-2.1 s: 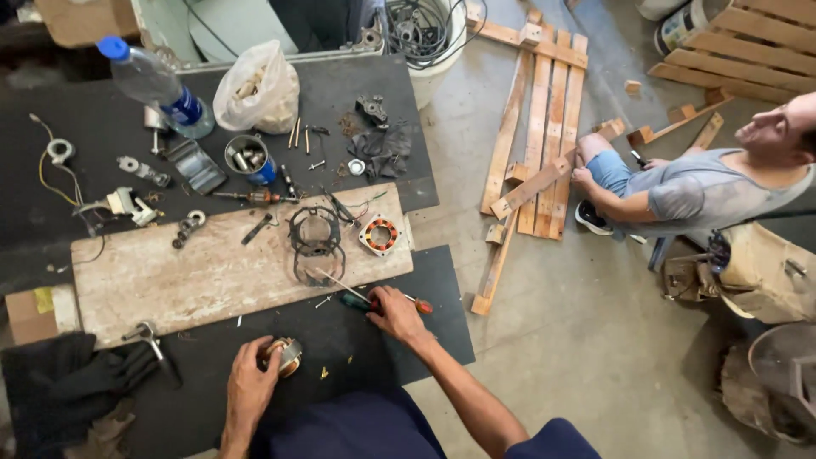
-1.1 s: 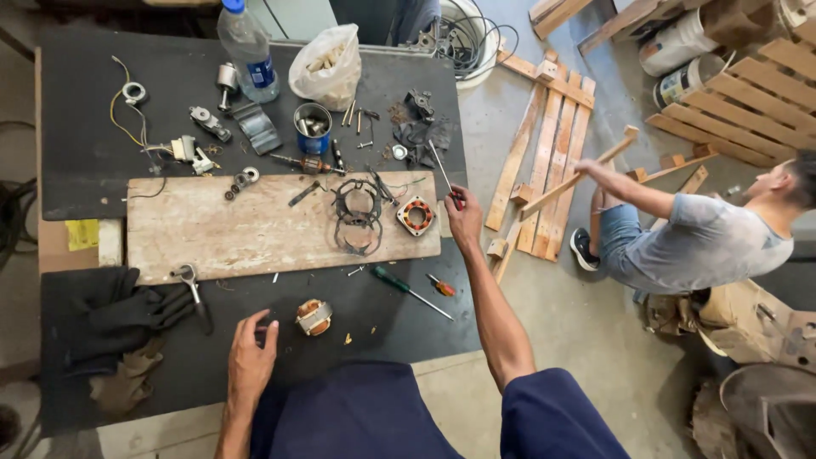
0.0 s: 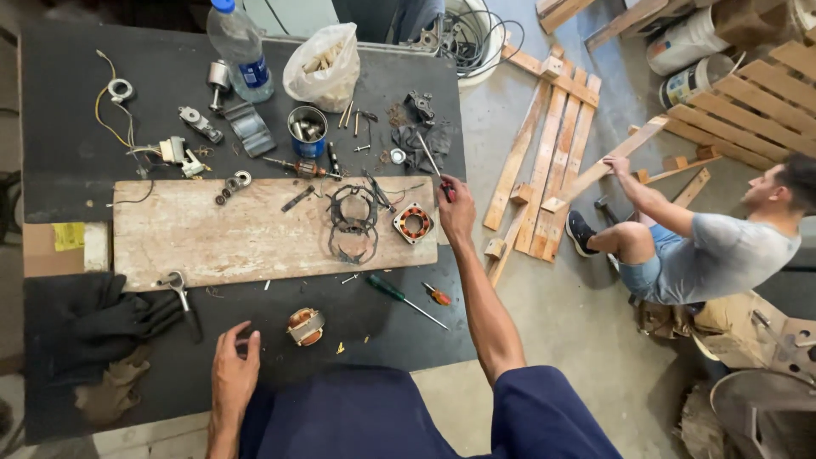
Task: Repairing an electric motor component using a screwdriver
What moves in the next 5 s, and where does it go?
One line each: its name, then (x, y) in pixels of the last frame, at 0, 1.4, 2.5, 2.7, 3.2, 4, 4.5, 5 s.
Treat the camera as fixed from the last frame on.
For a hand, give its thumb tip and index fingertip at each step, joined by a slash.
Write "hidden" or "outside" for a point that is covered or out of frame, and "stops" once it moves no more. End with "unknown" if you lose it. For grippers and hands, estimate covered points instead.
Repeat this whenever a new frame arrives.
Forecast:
long screwdriver with red and black handle: (436, 171) (350, 347) (325, 334) stops
small thin metal strip: hidden hidden hidden hidden (310, 336) outside outside outside
left hand: (254, 335)/(249, 323) (254, 343)/(255, 329) (188, 349)/(183, 341) (192, 329)/(189, 320) (240, 390)/(240, 351) outside outside outside
right hand: (439, 188)/(440, 177) (360, 356)/(367, 347) (372, 122)/(379, 129) (390, 118)/(391, 124) (313, 333)/(323, 332) outside outside outside

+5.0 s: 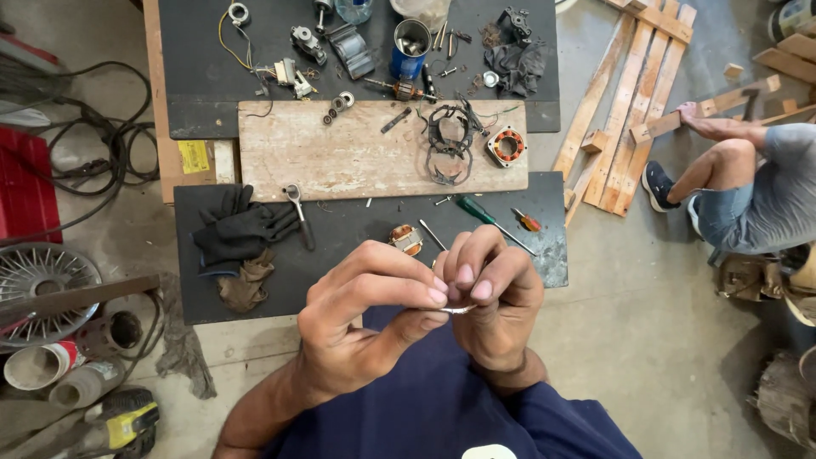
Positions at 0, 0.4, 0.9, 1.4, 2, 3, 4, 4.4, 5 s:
small thin metal strip: (456, 309) (454, 309) (453, 306) (449, 299) (454, 290) (441, 287) (443, 279) (442, 237) (487, 133)
left hand: (439, 313)/(434, 301) (437, 318)/(433, 302) (438, 314)/(431, 302) (434, 310)/(420, 288) (428, 301)/(420, 289) (421, 290)/(411, 283) (420, 278)/(413, 271) (416, 233)/(412, 227) (357, 185)/(350, 170)
right hand: (479, 298)/(481, 297) (479, 304)/(476, 296) (481, 309)/(472, 298) (485, 305)/(472, 296) (487, 293)/(475, 286) (476, 286)/(461, 281) (488, 270)/(461, 275) (485, 238)/(458, 244) (484, 131)/(483, 134)

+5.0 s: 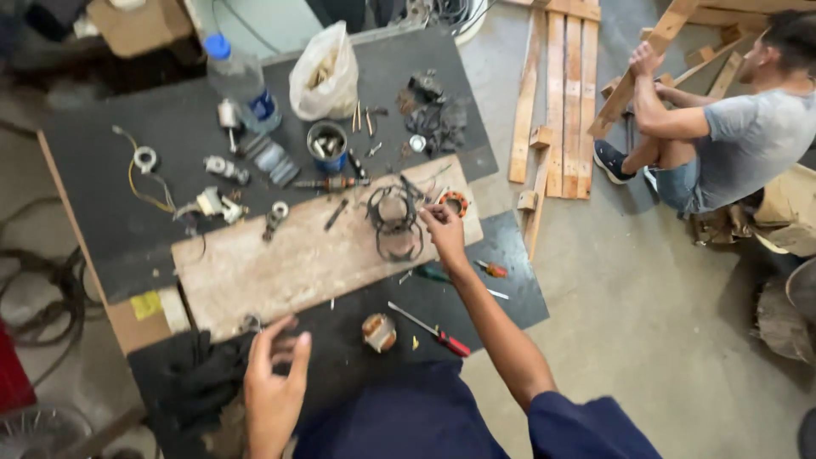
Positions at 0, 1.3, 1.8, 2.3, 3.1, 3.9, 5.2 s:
long screwdriver with red and black handle: (431, 330) (426, 340) (420, 339) (458, 357) (429, 359) (366, 353) (372, 371)
left hand: (302, 338)/(292, 320) (300, 390)/(300, 376) (293, 411)/(292, 397) (331, 375)/(322, 364) (360, 352)/(347, 349) (375, 347)/(359, 347) (376, 348)/(357, 344)
right hand: (422, 210)/(422, 211) (435, 345)/(445, 333) (435, 347)/(441, 331) (460, 361)/(461, 347) (441, 364)/(426, 349) (398, 352)/(405, 344) (407, 382)/(397, 362)

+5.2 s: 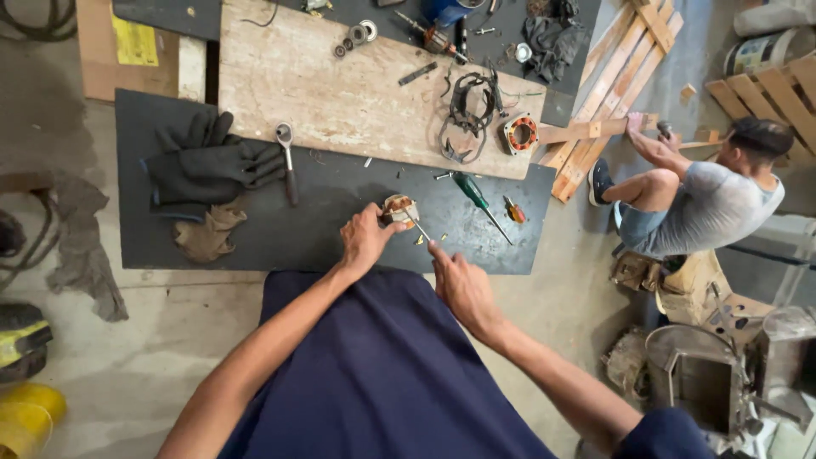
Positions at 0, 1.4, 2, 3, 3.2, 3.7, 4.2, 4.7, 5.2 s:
long screwdriver with red and black handle: (427, 238) (428, 239) (430, 239) (422, 237) (435, 243) (434, 236) (428, 241) (427, 249) (451, 228)
right hand: (436, 266)/(429, 246) (437, 267)/(429, 246) (436, 262)/(429, 247) (422, 250)/(414, 231) (440, 270)/(434, 247) (442, 258)/(436, 245) (430, 262)/(425, 243) (426, 273)/(423, 249) (461, 246)/(450, 231)

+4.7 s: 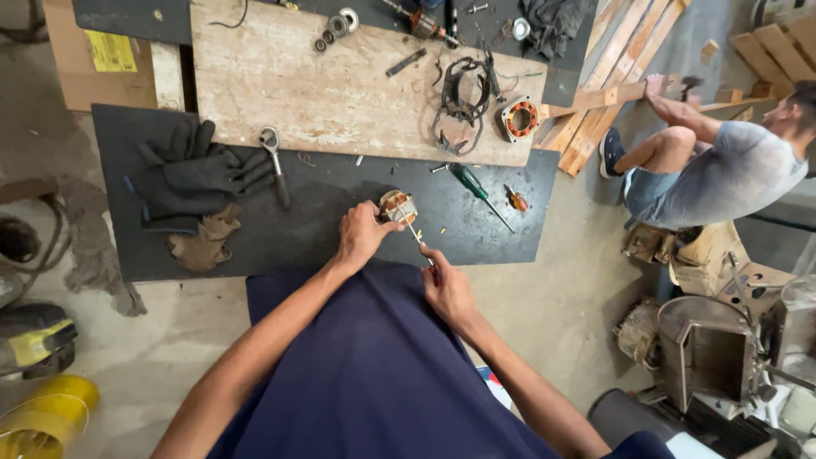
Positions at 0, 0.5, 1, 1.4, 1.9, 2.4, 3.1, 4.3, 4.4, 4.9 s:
copper-wound motor stator with grey core: (398, 208) (397, 205) (400, 216) (399, 215) (403, 281) (383, 335) (386, 312) (388, 350) (381, 353) (376, 327)
long screwdriver with red and black handle: (423, 249) (446, 230) (465, 258) (472, 259) (515, 285) (511, 346) (502, 347) (483, 358) (474, 357) (463, 337)
left hand: (402, 227)/(380, 215) (402, 224)/(380, 214) (396, 238)/(391, 205) (403, 236)/(394, 195) (427, 321)/(402, 250) (334, 302)/(387, 301) (335, 294)/(388, 262) (356, 337)/(402, 305) (343, 342)/(395, 306) (337, 315)/(387, 284)
right hand: (422, 273)/(419, 249) (456, 250)/(445, 233) (471, 278)/(468, 266) (472, 280)/(477, 261) (532, 307)/(520, 285) (530, 377)/(521, 348) (519, 378)/(509, 350) (507, 391)/(483, 361) (496, 388)/(479, 362) (480, 362)/(458, 333)

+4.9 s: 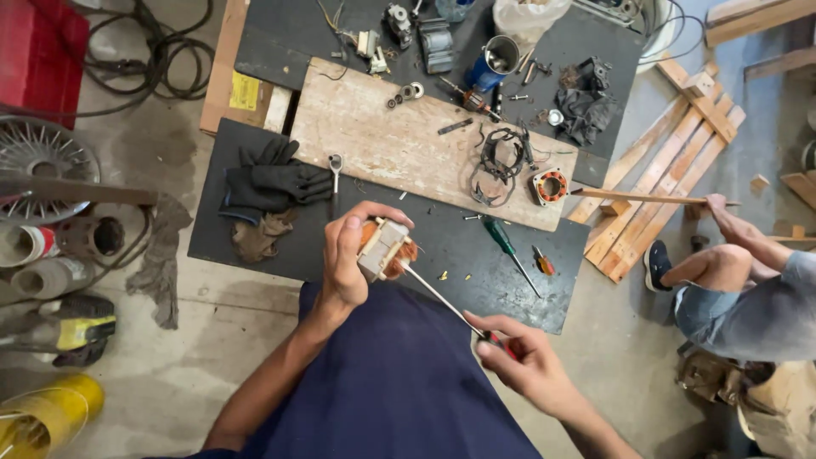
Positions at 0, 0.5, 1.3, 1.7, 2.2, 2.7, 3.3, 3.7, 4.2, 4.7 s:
copper-wound motor stator with grey core: (385, 250) (375, 222) (381, 230) (382, 231) (373, 214) (374, 207) (374, 222) (372, 230) (380, 238) (379, 231)
long screwdriver with red and black handle: (465, 321) (440, 278) (476, 303) (464, 299) (446, 273) (434, 261) (467, 294) (477, 305) (461, 296) (432, 281)
left hand: (356, 218)/(402, 222) (340, 190)/(385, 198) (336, 198)/(398, 201) (347, 204)/(402, 205) (335, 182)/(388, 185) (337, 174)/(382, 176) (322, 194)/(389, 194) (319, 209)/(388, 199) (337, 216)/(398, 209) (335, 211)/(390, 202)
right hand: (479, 347)/(462, 320) (452, 307)/(448, 284) (487, 335)/(481, 309) (475, 328)/(465, 302) (455, 303)/(450, 283) (441, 285)/(436, 271) (479, 326)/(478, 301) (491, 337)/(490, 314) (476, 329)/(465, 302) (457, 308)/(443, 294)

